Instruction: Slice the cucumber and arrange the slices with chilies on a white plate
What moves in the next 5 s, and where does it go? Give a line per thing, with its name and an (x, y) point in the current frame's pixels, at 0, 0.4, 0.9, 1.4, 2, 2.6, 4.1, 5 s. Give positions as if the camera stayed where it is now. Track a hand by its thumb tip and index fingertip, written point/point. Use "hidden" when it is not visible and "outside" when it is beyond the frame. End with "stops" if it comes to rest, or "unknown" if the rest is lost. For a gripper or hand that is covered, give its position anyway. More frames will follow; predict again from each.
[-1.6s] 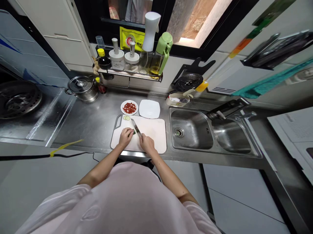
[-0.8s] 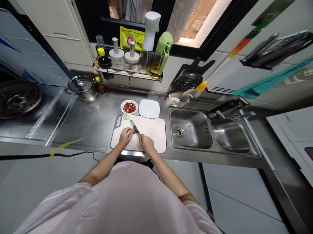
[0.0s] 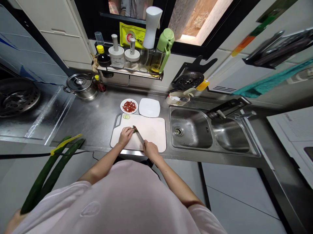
kitchen cleaver with black handle: (139, 136) (138, 132) (137, 132) (138, 134) (134, 128) (138, 135) stops
right hand: (144, 145)/(145, 144) (142, 141)/(142, 141) (142, 140)/(142, 139) (143, 142)/(143, 142) (139, 135)/(139, 135) (143, 143)/(143, 143) stops

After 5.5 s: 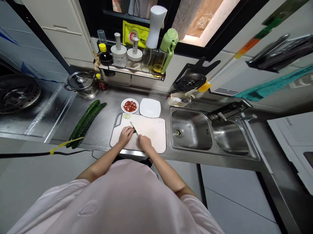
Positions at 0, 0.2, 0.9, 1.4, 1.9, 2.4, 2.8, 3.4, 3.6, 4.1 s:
kitchen cleaver with black handle: (135, 131) (135, 130) (137, 135) (134, 128) (138, 136) (134, 128) (135, 129) (139, 137) (139, 139) (144, 136)
right hand: (141, 139)/(140, 139) (140, 138)/(139, 138) (142, 143)/(142, 144) (139, 136)/(138, 136) (142, 144)/(143, 144) (140, 137)/(138, 137) (140, 138)/(139, 138) (144, 148)/(143, 147) (145, 149)/(144, 148) (149, 144)/(149, 143)

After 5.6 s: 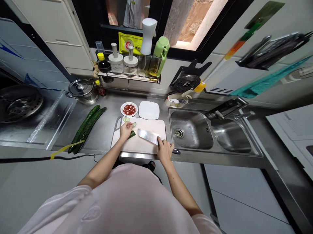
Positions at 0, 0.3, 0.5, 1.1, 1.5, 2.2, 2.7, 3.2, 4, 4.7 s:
kitchen cleaver with black handle: (152, 138) (154, 139) (154, 138) (153, 138) (154, 137) (149, 132) (148, 132) (145, 132) (142, 133) (140, 133)
thin cucumber slice: (134, 124) (130, 121) stops
left hand: (133, 126)/(133, 125) (128, 122)/(128, 120) (128, 121)/(128, 118) (129, 123)/(128, 120) (128, 124)/(127, 119) (129, 132)/(130, 130) (131, 133)/(133, 132) stops
right hand: (159, 145)/(158, 137) (160, 146)/(160, 139) (160, 146)/(159, 139) (159, 146)/(158, 138) (159, 146)/(159, 139) (154, 139)/(153, 137) (149, 139)/(149, 140) (146, 139)/(146, 141) (144, 139)/(144, 140) (143, 139)/(144, 139)

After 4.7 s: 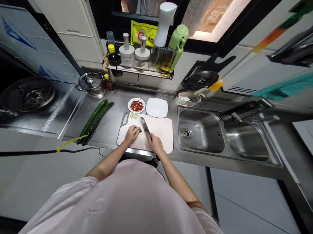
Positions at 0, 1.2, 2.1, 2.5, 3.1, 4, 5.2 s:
kitchen cleaver with black handle: (147, 130) (143, 129) (143, 130) (144, 133) (144, 132) (144, 133) (141, 128)

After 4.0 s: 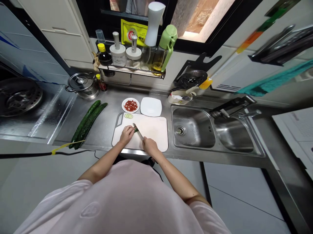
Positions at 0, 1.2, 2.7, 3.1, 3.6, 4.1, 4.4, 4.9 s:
right hand: (144, 141)/(144, 141) (140, 134)/(140, 134) (144, 142)/(144, 142) (142, 139)/(142, 139) (145, 143)/(144, 143) (143, 140)/(142, 139) (142, 138)/(141, 137) (144, 143)/(144, 143)

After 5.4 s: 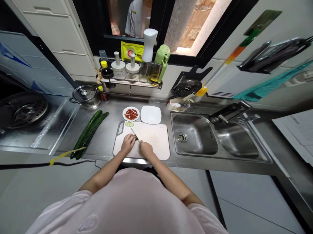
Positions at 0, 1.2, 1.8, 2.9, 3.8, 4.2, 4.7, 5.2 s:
kitchen cleaver with black handle: (136, 136) (148, 140) (154, 140) (154, 141) (162, 135) (154, 131) (139, 135) (141, 134)
thin cucumber slice: hidden (139, 134) (143, 133) (134, 124) stops
left hand: (135, 139)/(137, 137) (133, 138)/(133, 134) (143, 137)/(144, 130) (132, 125)/(132, 123) (129, 132)/(130, 130) (132, 137)/(133, 136) (134, 138)/(135, 136) (134, 139)/(136, 137)
right hand: (142, 145)/(141, 145) (153, 147)/(153, 143) (157, 146)/(156, 137) (161, 149)/(160, 141) (161, 143)/(161, 143) (154, 138)/(154, 141) (144, 142)/(144, 142) (144, 142)/(145, 142)

